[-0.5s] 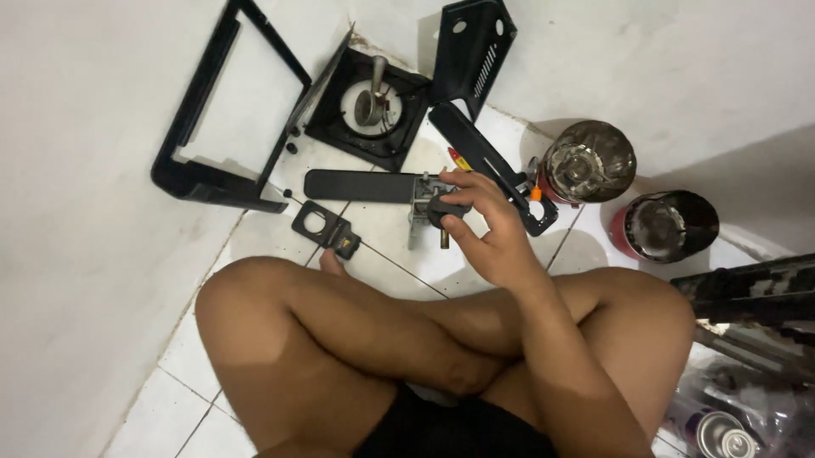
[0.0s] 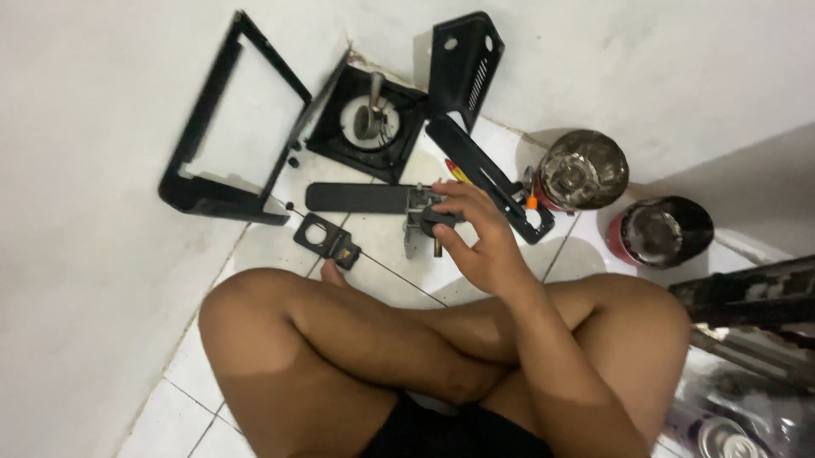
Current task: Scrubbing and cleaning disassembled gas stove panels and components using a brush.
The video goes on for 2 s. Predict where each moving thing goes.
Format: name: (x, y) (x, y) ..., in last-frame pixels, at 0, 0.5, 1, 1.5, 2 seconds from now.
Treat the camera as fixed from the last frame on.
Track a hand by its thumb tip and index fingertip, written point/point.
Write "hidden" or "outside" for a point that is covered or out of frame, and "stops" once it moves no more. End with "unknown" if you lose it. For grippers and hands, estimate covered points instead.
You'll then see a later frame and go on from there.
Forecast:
right hand: (432, 226)/(430, 212) (432, 228)/(430, 213) (443, 237)/(427, 213) (433, 243)/(436, 222) (421, 241)/(441, 224)

